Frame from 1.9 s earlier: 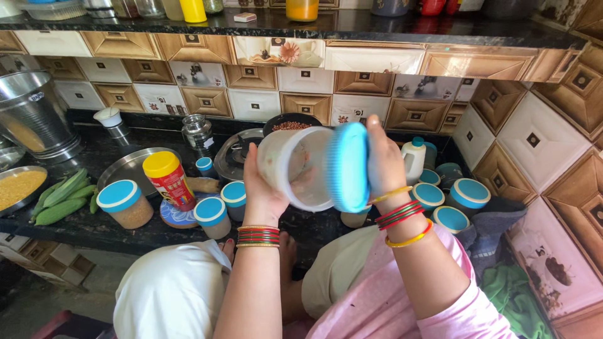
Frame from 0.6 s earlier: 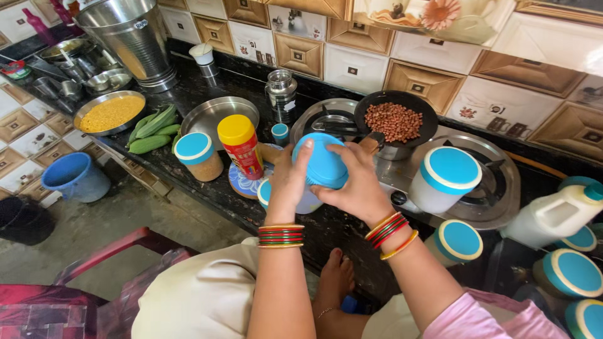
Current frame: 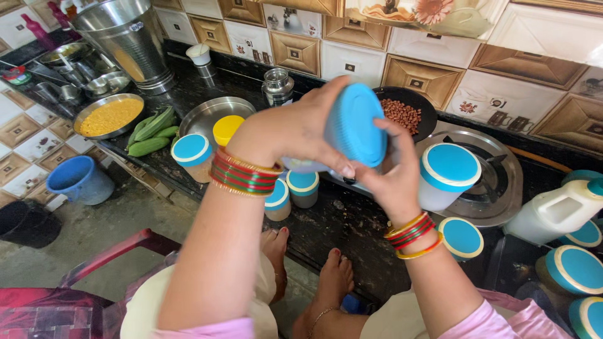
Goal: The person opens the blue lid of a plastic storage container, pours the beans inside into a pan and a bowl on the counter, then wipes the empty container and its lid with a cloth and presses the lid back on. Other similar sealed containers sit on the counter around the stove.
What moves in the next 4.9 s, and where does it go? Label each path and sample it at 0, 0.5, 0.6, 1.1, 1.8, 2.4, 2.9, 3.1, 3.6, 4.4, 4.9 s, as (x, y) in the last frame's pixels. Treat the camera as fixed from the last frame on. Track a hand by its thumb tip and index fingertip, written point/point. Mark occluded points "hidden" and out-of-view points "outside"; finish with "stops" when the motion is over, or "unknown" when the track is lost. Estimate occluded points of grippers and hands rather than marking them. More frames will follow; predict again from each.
clear floral-print plastic container: (316, 155) (243, 164) (204, 161) (216, 186) stops
solid blue round lid: (358, 125) (266, 115) (202, 118) (192, 169) (196, 168) (208, 166) stops
small jar with blue and cream lid: (458, 240) (458, 240) (458, 240) (458, 240) (458, 240) (458, 240) (458, 240) (458, 240) (444, 239) (531, 208) (510, 208)
left hand: (347, 175)/(345, 72) (262, 161)/(247, 102) (213, 150)/(177, 118) (215, 179)/(174, 183) (219, 184)/(177, 171) (217, 149)/(164, 121) (374, 115)/(366, 94) (500, 172)/(461, 168) (490, 208)/(458, 199) (525, 176)/(515, 193) (491, 264)/(503, 173)
right hand: (348, 164)/(373, 121) (339, 180)/(352, 139) (347, 180)/(349, 153) (379, 180)/(373, 175) (368, 186)/(360, 182) (379, 182)/(372, 177) (499, 191)/(491, 182) (564, 214)/(550, 205) (432, 257)/(465, 227) (591, 215)/(588, 173) (495, 224)/(550, 184)

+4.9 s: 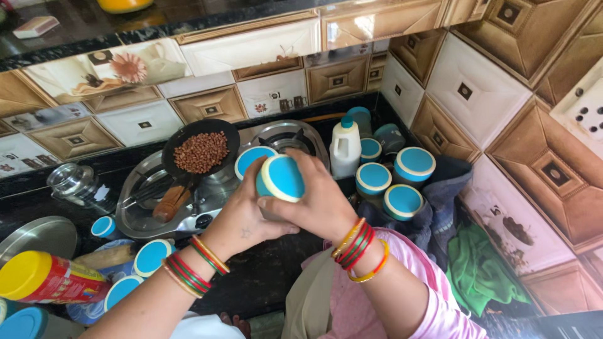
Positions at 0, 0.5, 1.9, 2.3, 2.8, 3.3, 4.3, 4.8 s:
small jar with blue and cream lid: (281, 185) (282, 235) hidden hidden (296, 234) stops
large translucent jar with blue and white lid: (253, 163) (253, 163) (364, 190) (404, 231) (390, 230) (387, 232) (381, 250) (395, 245)
green cloth: (482, 268) (482, 268) (482, 268) (482, 268) (475, 256) (478, 252) (448, 249) (431, 295)
left hand: (293, 232)/(264, 163) (246, 237)/(235, 199) (379, 228)/(345, 133) (403, 268)/(410, 176) (386, 257)/(385, 181) (382, 216)/(385, 180) (379, 210)/(397, 194) (401, 218)/(404, 203)
right hand: (267, 209)/(288, 155) (283, 255)/(291, 215) (395, 208)/(392, 148) (477, 213)/(476, 225) (467, 265)/(474, 271) (536, 233)/(522, 228) (389, 231)/(388, 192) (431, 207)/(424, 203)

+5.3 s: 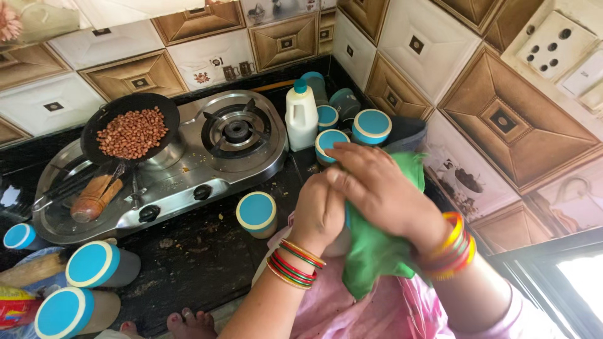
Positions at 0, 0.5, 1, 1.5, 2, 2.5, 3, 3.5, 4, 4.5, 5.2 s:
large translucent jar with blue and white lid: (341, 231) (349, 201) (334, 191) (339, 204) (332, 207) (332, 205) (359, 186) (293, 162) (218, 152) (262, 192) (348, 149)
green cloth: (379, 240) (388, 241) (406, 267) (400, 260) (389, 260) (389, 257) (414, 243) (426, 295) (221, 212) (326, 314) (545, 267)
left hand: (342, 175)/(351, 171) (321, 170)/(335, 161) (312, 174)/(319, 156) (360, 194)/(327, 158) (340, 190)/(321, 160) (333, 188)/(321, 164) (310, 163)/(296, 149) (251, 179)/(199, 127) (243, 171)/(158, 123) (184, 150)/(244, 127) (300, 121)/(339, 104)
right hand: (335, 177)/(330, 150) (389, 160)/(364, 165) (367, 189)/(372, 150) (357, 182)/(342, 167) (368, 182)/(354, 185) (359, 190)/(361, 170) (427, 170)/(387, 163) (388, 133)/(362, 134) (211, 216)/(260, 96) (320, 117)/(274, 110) (431, 70)/(367, 56)

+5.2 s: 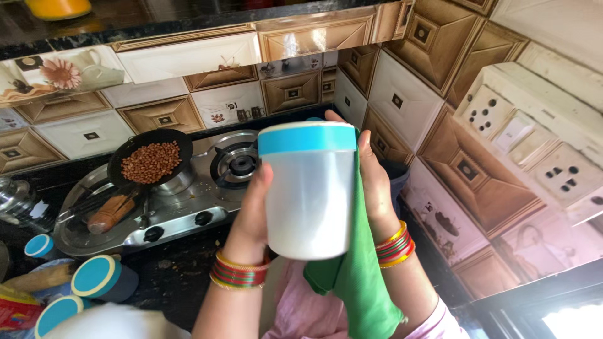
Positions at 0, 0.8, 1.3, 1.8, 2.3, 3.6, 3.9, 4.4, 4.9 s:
large translucent jar with blue and white lid: (308, 190) (302, 154) (296, 250) (300, 217) (281, 116) (239, 119) (230, 121) (204, 109) (211, 105)
green cloth: (358, 273) (342, 144) (342, 192) (342, 236) (308, 181) (289, 170) (287, 174) (294, 192) (286, 214)
left hand: (267, 167)/(305, 155) (303, 199)/(271, 95) (322, 240)/(310, 176) (315, 217)/(282, 172) (255, 101)/(258, 87) (189, 102)/(225, 88) (182, 104)/(218, 89) (141, 113)/(185, 84) (163, 128)/(195, 92)
right hand: (369, 136)/(330, 120) (366, 77)/(333, 83) (286, 208)/(290, 175) (328, 172)/(313, 181) (335, 135)/(336, 99) (292, 115)/(295, 99) (281, 127)/(272, 110) (291, 132)/(299, 118) (289, 157)/(280, 156)

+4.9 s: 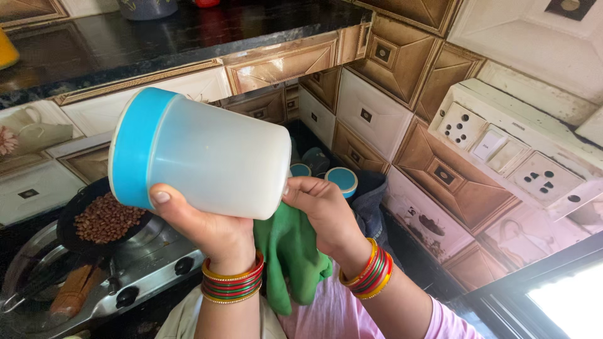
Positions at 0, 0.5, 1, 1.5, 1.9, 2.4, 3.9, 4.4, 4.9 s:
large translucent jar with blue and white lid: (201, 155) (204, 153) (206, 155) (215, 156) (218, 156) (219, 161) (357, 249) (370, 268) (352, 269)
green cloth: (290, 250) (286, 258) (299, 247) (308, 224) (304, 229) (286, 244) (374, 223) stops
knife with mint-green handle: hidden hidden hidden hidden hidden hidden outside outside (479, 243)
left hand: (155, 193)/(177, 141) (172, 185)/(155, 158) (183, 193)/(145, 149) (173, 175)/(169, 146) (179, 173)/(164, 153) (181, 170)/(167, 164) (358, 292)/(346, 216) (374, 315)/(350, 239) (353, 316)/(339, 226)
right hand: (282, 189)/(272, 190) (286, 200)/(273, 205) (301, 186)/(285, 191) (312, 167)/(306, 159) (297, 174)/(293, 165) (287, 199)/(286, 188) outside (455, 314)/(461, 304) (407, 261)/(402, 252)

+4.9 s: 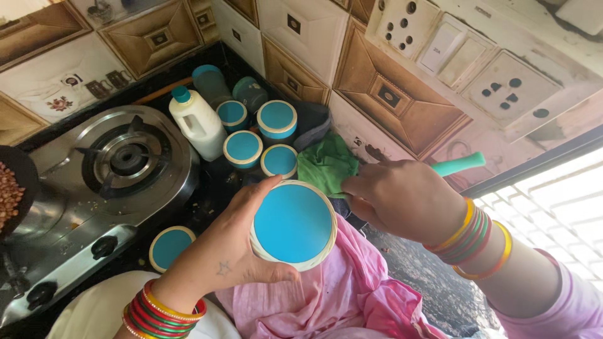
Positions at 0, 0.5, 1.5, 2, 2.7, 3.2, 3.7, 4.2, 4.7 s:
large translucent jar with blue and white lid: (293, 226) (294, 224) (303, 222) (308, 218) (299, 217) (288, 220) (290, 220) (302, 230) (308, 229)
knife with mint-green handle: (438, 170) (422, 149) (455, 223) (457, 255) (411, 208) (353, 156) (367, 157) (338, 128) (342, 103)
left hand: (296, 281)/(275, 176) (296, 273)/(278, 176) (318, 261)/(285, 173) (325, 263)/(286, 172) (322, 261)/(286, 180) (307, 266)/(290, 176) (308, 265)/(288, 173) (313, 270)/(291, 173) (315, 277)/(288, 169)
right hand: (359, 203)/(353, 194) (359, 200)/(338, 180) (371, 243)/(363, 227) (364, 264)/(356, 244) (328, 246)/(312, 218) (331, 224)/(304, 219) (322, 229)/(323, 225) (305, 203)/(303, 192) (297, 181)/(299, 175)

